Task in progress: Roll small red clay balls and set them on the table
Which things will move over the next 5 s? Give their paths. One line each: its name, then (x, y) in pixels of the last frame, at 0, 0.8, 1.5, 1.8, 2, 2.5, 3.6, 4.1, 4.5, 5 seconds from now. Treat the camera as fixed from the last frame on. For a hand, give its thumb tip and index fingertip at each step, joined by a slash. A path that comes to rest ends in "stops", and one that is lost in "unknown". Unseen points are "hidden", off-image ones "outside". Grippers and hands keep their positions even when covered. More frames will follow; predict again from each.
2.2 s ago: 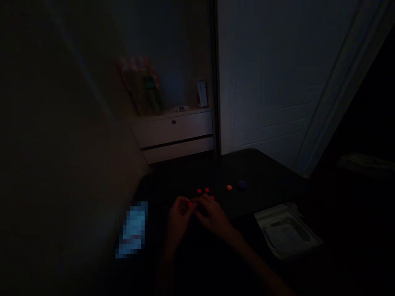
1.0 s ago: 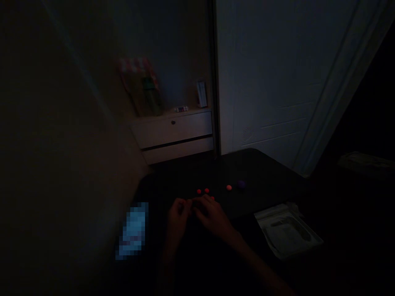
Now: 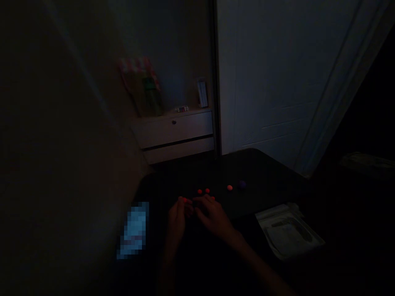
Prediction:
left hand: (182, 196)/(190, 203) (189, 200)/(191, 196) (197, 204)/(192, 205) (193, 201)/(193, 199) (188, 199)/(189, 195) (185, 197)/(191, 210) (189, 199)/(192, 209) (193, 202)/(191, 199) (191, 201)/(193, 205) (194, 205)/(193, 202)

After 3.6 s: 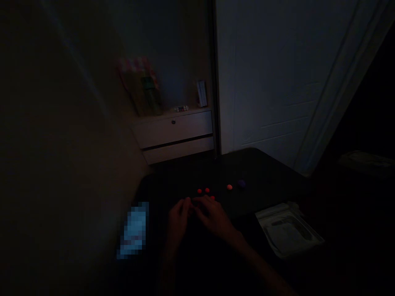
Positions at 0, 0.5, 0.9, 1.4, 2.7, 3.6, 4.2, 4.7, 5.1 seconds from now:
left hand: (190, 198)/(193, 208) (193, 201)/(191, 199) (191, 200)/(193, 205) (194, 205)/(193, 202) (190, 199)/(189, 198) (191, 199)/(192, 206) (195, 201)/(197, 208) (193, 201)/(196, 205) (193, 200)/(194, 208)

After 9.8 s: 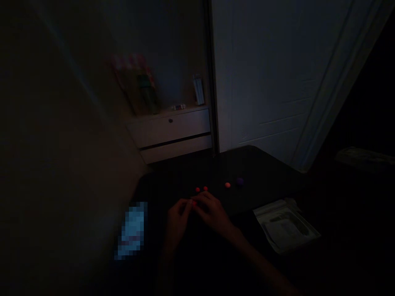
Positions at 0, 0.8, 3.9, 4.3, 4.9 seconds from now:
right hand: (194, 206)/(190, 201) (195, 204)/(193, 203) (201, 260)/(188, 230) (204, 247)/(194, 214) (203, 251)/(194, 223)

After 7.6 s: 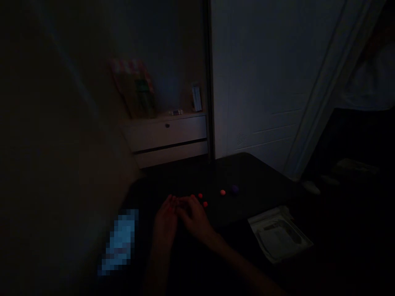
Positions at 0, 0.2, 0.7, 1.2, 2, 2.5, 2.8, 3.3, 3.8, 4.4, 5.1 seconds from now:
small red clay ball: (177, 206) (176, 207) (182, 202) (182, 198) (182, 201) stops
left hand: (172, 204)/(171, 197) (177, 200)/(181, 196) (184, 201)/(184, 198) (183, 201)/(183, 200) stops

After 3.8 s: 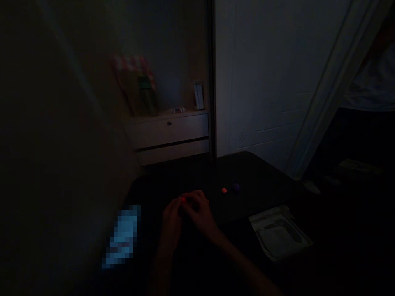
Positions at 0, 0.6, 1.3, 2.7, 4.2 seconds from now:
small red clay ball: (183, 200) (183, 199) (184, 198) (183, 197) (197, 204)
left hand: (182, 198)/(184, 198) (183, 198)/(185, 199) (184, 199)/(185, 200) (184, 199)/(185, 200) (197, 207)/(197, 201)
right hand: (183, 204)/(182, 196) (183, 202)/(181, 198) (183, 203)/(181, 197) (183, 204)/(181, 197) (208, 199)/(203, 196)

